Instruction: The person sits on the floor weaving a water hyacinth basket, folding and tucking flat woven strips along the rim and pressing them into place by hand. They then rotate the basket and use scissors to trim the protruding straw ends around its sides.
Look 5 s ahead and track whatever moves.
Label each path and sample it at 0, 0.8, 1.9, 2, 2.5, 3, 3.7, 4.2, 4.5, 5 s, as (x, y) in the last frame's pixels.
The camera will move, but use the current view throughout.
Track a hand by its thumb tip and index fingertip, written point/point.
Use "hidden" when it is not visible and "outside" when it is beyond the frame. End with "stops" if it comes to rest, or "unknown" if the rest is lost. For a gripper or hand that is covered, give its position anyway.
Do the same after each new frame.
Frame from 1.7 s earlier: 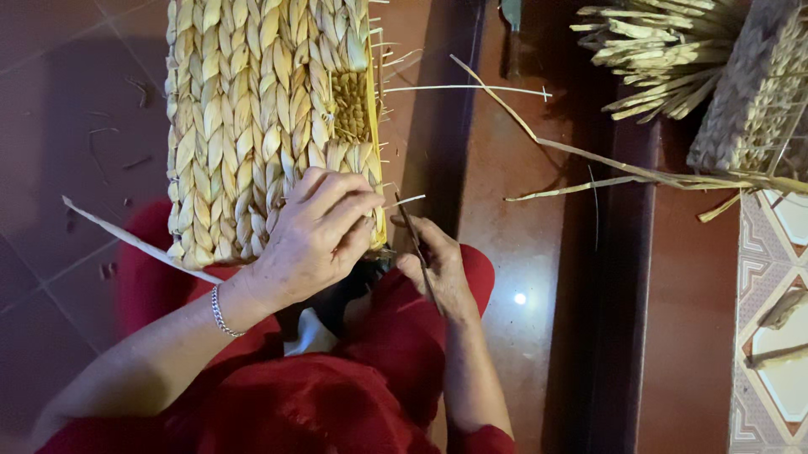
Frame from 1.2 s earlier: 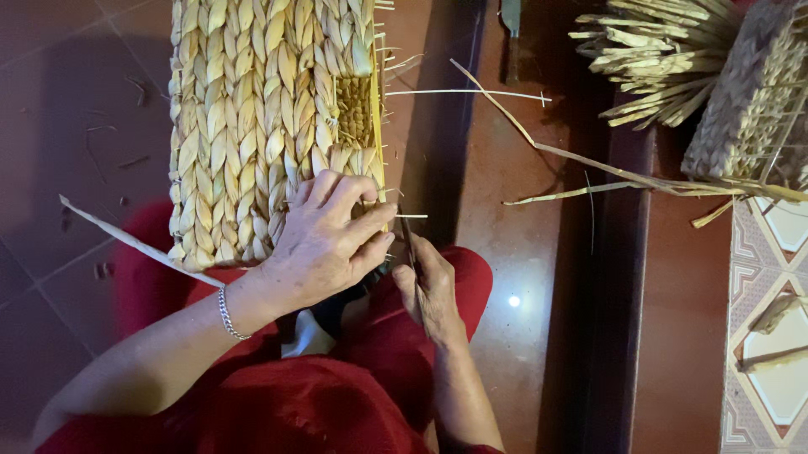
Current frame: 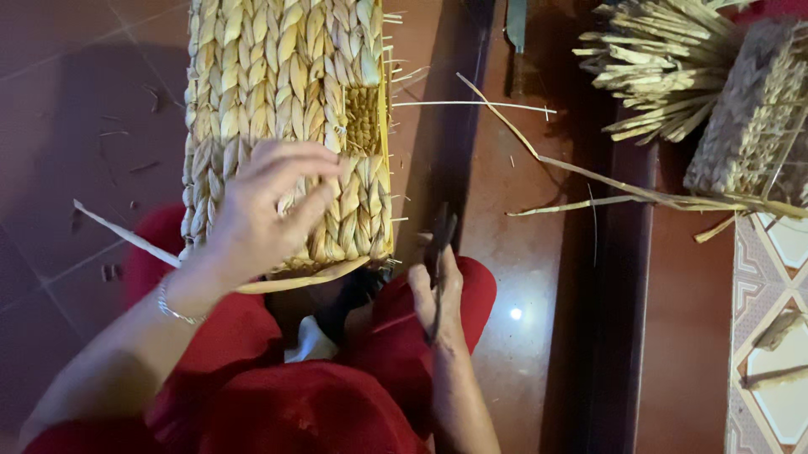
dark metal scissors: (438, 255) (423, 260) (416, 238) (416, 238) (411, 237) (414, 234) (438, 207) (404, 186) (405, 200) (381, 226)
left hand: (328, 193)/(334, 177) (392, 209)/(389, 203) (389, 201)/(380, 196) (389, 201)/(380, 196) (387, 203)/(380, 198) (392, 202)/(382, 197) outside outside/(246, 0) outside (232, 31)/(220, 16)
right hand: (417, 264)/(422, 240) (397, 261)/(404, 246) (397, 247)/(413, 232) (399, 246)/(413, 240) (400, 247)/(404, 224) (407, 240)/(401, 236) (417, 218)/(414, 196) (377, 217)/(386, 192) (382, 228)/(390, 196) (368, 233)/(380, 212)

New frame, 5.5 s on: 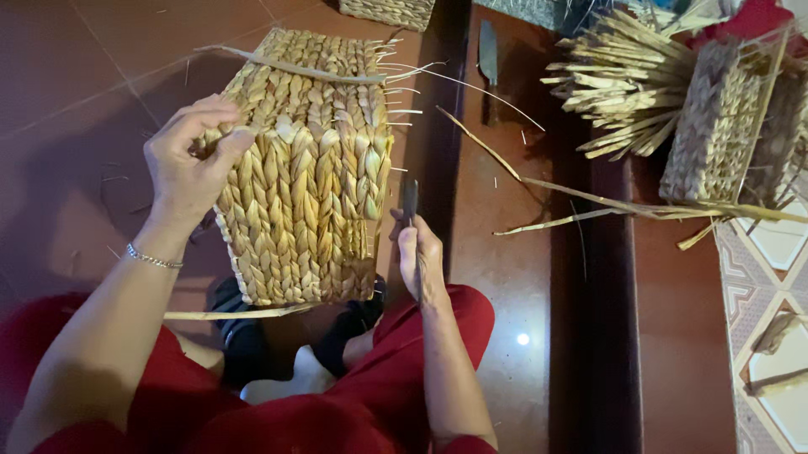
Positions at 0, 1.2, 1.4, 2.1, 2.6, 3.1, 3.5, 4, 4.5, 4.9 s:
woven water hyacinth basket: (303, 168) (307, 172) (308, 177) (297, 183) (309, 183) (305, 195) stops
dark metal scissors: (410, 217) (410, 245) (389, 268) (394, 267) (416, 301) (395, 288) (397, 289) (397, 290) (399, 282) (395, 279)
left hand: (256, 122)/(241, 113) (262, 142)/(246, 124) (259, 174)/(242, 156) (286, 264)/(264, 241) (286, 283)/(270, 259) (341, 298)/(353, 261) stops
right hand: (405, 226)/(394, 214) (382, 241)/(390, 240) (367, 261)/(380, 255) (364, 258)/(375, 242) (419, 292)/(398, 286) (389, 293)/(389, 291) (388, 292)/(391, 299) (388, 296)/(389, 284) (387, 285)/(395, 273) (386, 283)/(393, 282)

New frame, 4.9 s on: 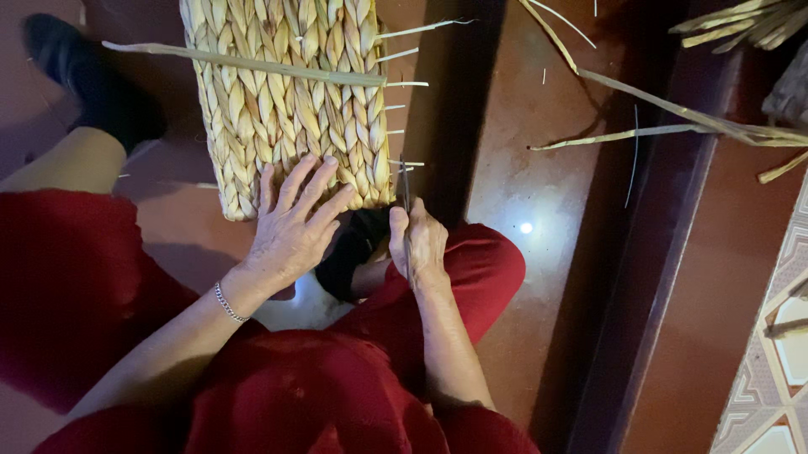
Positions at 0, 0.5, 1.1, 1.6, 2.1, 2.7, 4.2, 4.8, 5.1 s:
dark metal scissors: (407, 199) (421, 197) (416, 176) (406, 167) (419, 163) (425, 157) (420, 147) (417, 143) (410, 122)
left hand: (338, 226)/(356, 186) (339, 226)/(357, 185) (340, 228)/(358, 187) (339, 228)/(356, 187) (340, 229)/(357, 187) (342, 230)/(358, 188) (353, 189)/(350, 147) (360, 193)/(358, 147) (357, 194)/(357, 148)
right hand: (396, 205)/(404, 201) (405, 203)/(417, 181) (403, 184)/(412, 169) (398, 176)/(407, 181) (411, 175)/(404, 175) (411, 167)/(420, 153) (412, 154)/(416, 154) (407, 152)/(411, 157) (404, 133)/(406, 149)

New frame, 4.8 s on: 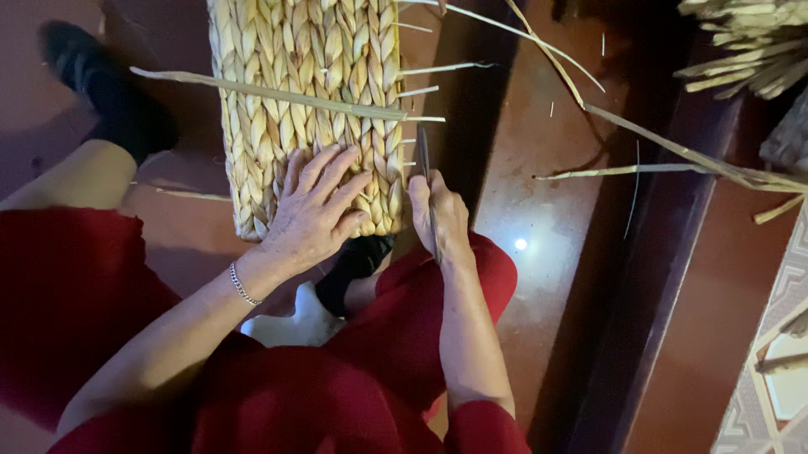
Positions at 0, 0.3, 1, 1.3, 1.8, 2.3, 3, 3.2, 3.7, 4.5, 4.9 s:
dark metal scissors: (425, 166) (420, 146) (420, 140) (416, 129) (414, 130) (415, 123) (436, 138) (434, 126) (436, 142) (468, 131) (434, 144)
long flat water hyacinth strip: (269, 93) (269, 93) (269, 93) (269, 93) (269, 93) (269, 93) (269, 109) (279, 137) (282, 181) (468, 217) hidden
left hand: (369, 215)/(370, 171) (366, 216)/(369, 172) (371, 216)/(372, 171) (371, 216)/(370, 171) (370, 217)/(371, 172) (371, 217)/(372, 171) (351, 145)/(344, 100) (348, 139)/(342, 116) (344, 180)/(338, 177) (370, 208)/(375, 196) (315, 162)/(295, 107)
right hand: (416, 175)/(419, 179) (414, 157)/(414, 171) (412, 152)/(418, 152) (413, 138)/(419, 150) (412, 139)/(412, 150) (411, 133)/(423, 137) (424, 129)/(413, 138) (426, 134)/(425, 144) (424, 145)/(435, 150) (465, 147)/(468, 148) (422, 151)/(433, 145)

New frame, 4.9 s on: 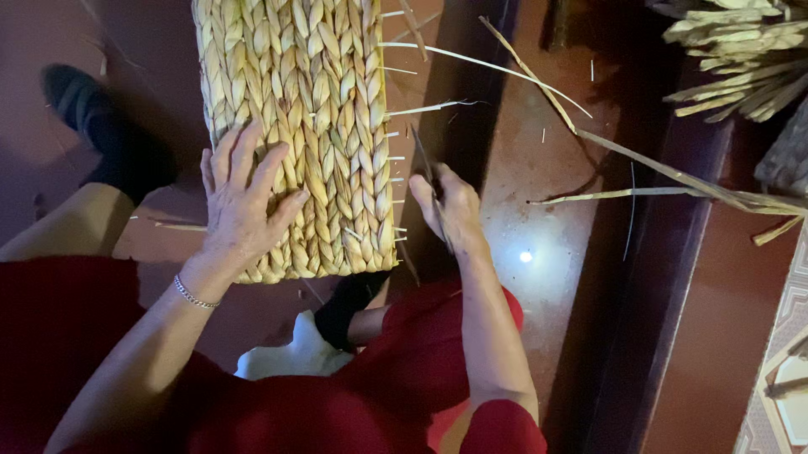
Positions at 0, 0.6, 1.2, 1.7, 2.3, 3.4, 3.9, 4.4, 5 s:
dark metal scissors: (428, 173) (409, 142) (421, 151) (415, 146) (424, 143) (408, 147) (414, 145) (436, 144) (412, 113)
left hand: (309, 196)/(288, 144) (311, 197)/(291, 145) (314, 197)/(292, 144) (312, 198)/(292, 145) (317, 196)/(296, 145) (390, 121)/(393, 100) (404, 104)/(400, 106) (229, 104)/(230, 91) (253, 122)/(212, 71)
right hand: (416, 181)/(427, 173) (407, 152)/(408, 170) (424, 149)/(395, 164) (410, 158)/(413, 167) (428, 142)/(397, 164) (404, 157)/(419, 154) (413, 154)/(406, 167) (448, 141)/(407, 158) (414, 119)/(407, 134)

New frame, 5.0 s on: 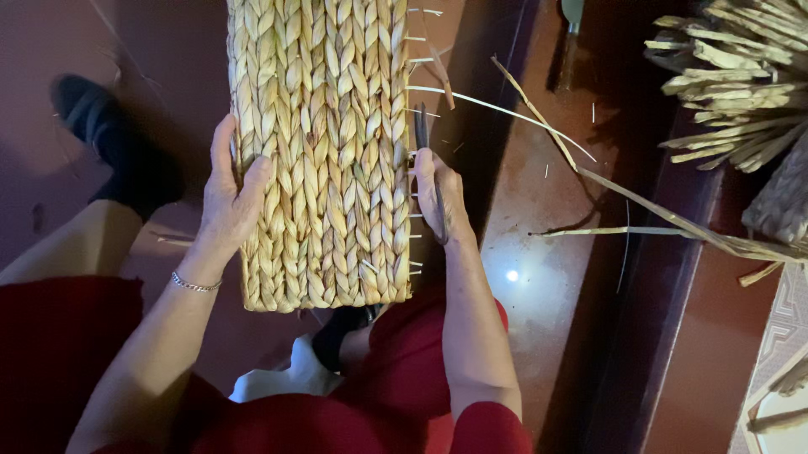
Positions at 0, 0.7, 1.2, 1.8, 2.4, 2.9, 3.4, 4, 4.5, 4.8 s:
dark metal scissors: (423, 144) (431, 141) (422, 123) (423, 121) (423, 118) (431, 116) (434, 120) (430, 97) stops
left hand: (272, 148)/(234, 97) (270, 152)/(233, 104) (268, 156)/(232, 109) (267, 156)/(233, 110) (268, 158)/(233, 111) (266, 160)/(232, 114) (268, 163)/(235, 116) (267, 169)/(236, 124) stops
right hand: (426, 151)/(415, 162) (429, 150)/(417, 170) (422, 129)/(417, 149) (424, 124)/(414, 144) (425, 120)/(411, 137) (434, 117)/(422, 151) (423, 119)/(420, 132) (426, 100)/(426, 132) (425, 99)/(427, 129) (429, 99)/(427, 116)

